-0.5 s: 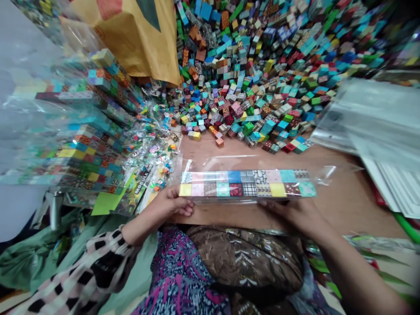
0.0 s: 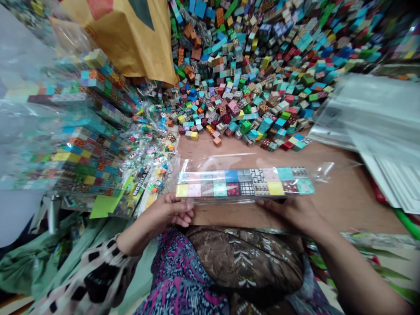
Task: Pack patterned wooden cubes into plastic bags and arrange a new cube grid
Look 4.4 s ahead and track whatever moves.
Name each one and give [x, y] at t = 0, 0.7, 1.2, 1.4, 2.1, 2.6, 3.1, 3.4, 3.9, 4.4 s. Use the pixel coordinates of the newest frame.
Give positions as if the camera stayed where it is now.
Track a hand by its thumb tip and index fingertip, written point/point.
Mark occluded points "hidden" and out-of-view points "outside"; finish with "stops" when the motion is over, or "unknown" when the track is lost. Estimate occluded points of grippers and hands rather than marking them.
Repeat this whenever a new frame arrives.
left hand: [196, 207]/[192, 209] [194, 204]/[190, 208] [192, 201]/[191, 203] [192, 200]/[191, 202] [194, 198]/[197, 200] [197, 199]/[199, 199] [197, 197]/[199, 198] [196, 196]/[197, 198] [196, 196]/[192, 197] [195, 196]/[196, 196]

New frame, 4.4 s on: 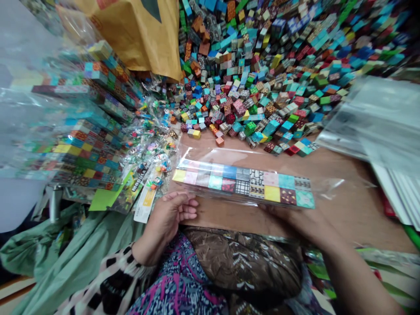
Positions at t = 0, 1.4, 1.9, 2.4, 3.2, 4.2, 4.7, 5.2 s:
clear plastic bag with patterned cube grid: [242, 182] [239, 184] [239, 184] [231, 182] [227, 180] [231, 179] [221, 172] [231, 173]
left hand: [193, 196]/[194, 197] [197, 193]/[198, 187] [195, 194]/[193, 194] [196, 193]/[195, 193] [196, 185]/[198, 162] unknown
right hand: [266, 201]/[264, 192] [267, 200]/[265, 193] [262, 203]/[259, 192] [251, 201]/[253, 189] [314, 199]/[312, 183] [297, 193]/[310, 163] [316, 190]/[285, 173] [318, 191]/[309, 185]

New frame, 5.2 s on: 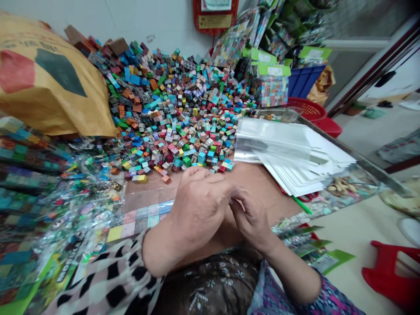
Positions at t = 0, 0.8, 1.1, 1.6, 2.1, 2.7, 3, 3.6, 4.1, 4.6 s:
clear plastic bag with patterned cube grid: [165, 213] [165, 214] [167, 213] [164, 214] [161, 216] [171, 219] [169, 221] [171, 220] [177, 219] [183, 216]
left hand: [232, 189]/[235, 195] [232, 189]/[231, 194] [230, 189]/[227, 196] [232, 191]/[226, 198] [230, 200]/[232, 199] [129, 213]/[121, 229] [120, 225]/[108, 237] [83, 234]/[91, 227] [130, 238]/[129, 220] [143, 241]/[144, 236]
right hand: [230, 201]/[222, 200] [228, 205]/[224, 204] [227, 204]/[224, 205] [227, 207]/[224, 194] [218, 213]/[211, 199] [218, 213]/[214, 199] [218, 213]/[216, 199] [218, 213]/[217, 200] [212, 219]/[213, 195] [205, 221]/[210, 201]

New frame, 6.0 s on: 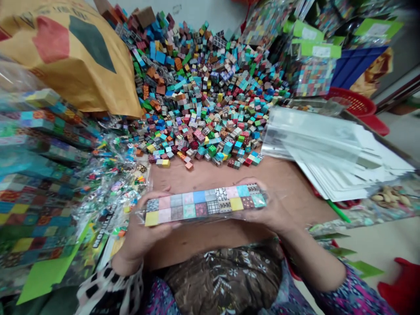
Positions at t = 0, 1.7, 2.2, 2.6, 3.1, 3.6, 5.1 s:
left hand: [178, 220]/[167, 198] [181, 218]/[169, 196] [179, 225]/[171, 200] [181, 228]/[180, 204] [183, 225]/[178, 202] [177, 229]/[172, 187] [183, 226]/[179, 207]
right hand: [232, 218]/[236, 191] [231, 214]/[231, 189] [232, 215]/[239, 170] [231, 212]/[230, 186] [229, 218]/[227, 201] [241, 221]/[232, 179] [230, 219]/[228, 208]

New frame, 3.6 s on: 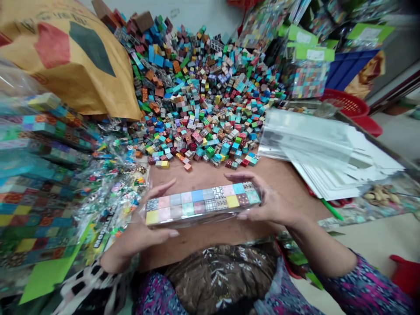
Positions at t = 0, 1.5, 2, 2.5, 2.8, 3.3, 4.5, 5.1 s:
clear plastic bag with patterned cube grid: [203, 203] [204, 209] [203, 210] [206, 213] [203, 209] [203, 216] [203, 201] [204, 201]
left hand: [177, 228]/[171, 188] [182, 226]/[178, 207] [176, 231]/[179, 226] unknown
right hand: [238, 219]/[229, 180] [227, 218]/[225, 208] [235, 216]/[229, 209] [237, 212]/[231, 209] [236, 233]/[225, 215] [244, 246]/[221, 229] [177, 230]/[161, 218] [175, 237]/[161, 223]

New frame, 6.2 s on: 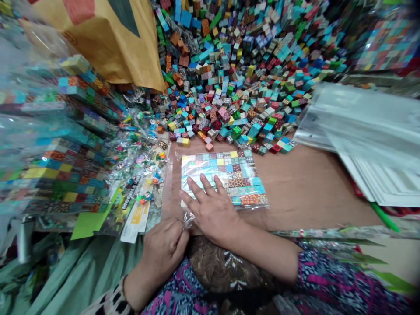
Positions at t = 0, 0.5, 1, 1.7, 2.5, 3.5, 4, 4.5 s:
left hand: [183, 226]/[180, 245] [186, 229]/[181, 248] [186, 225]/[183, 240] [189, 231]/[186, 246] [190, 233]/[186, 249] [208, 211]/[208, 218] [209, 220]/[207, 227] [208, 214]/[206, 220]
right hand: [187, 208]/[180, 193] [188, 206]/[180, 195] [194, 201]/[183, 188] [197, 196]/[185, 183] [196, 197]/[184, 186] [220, 198]/[206, 182] [219, 196]/[207, 183] [233, 199]/[224, 183]

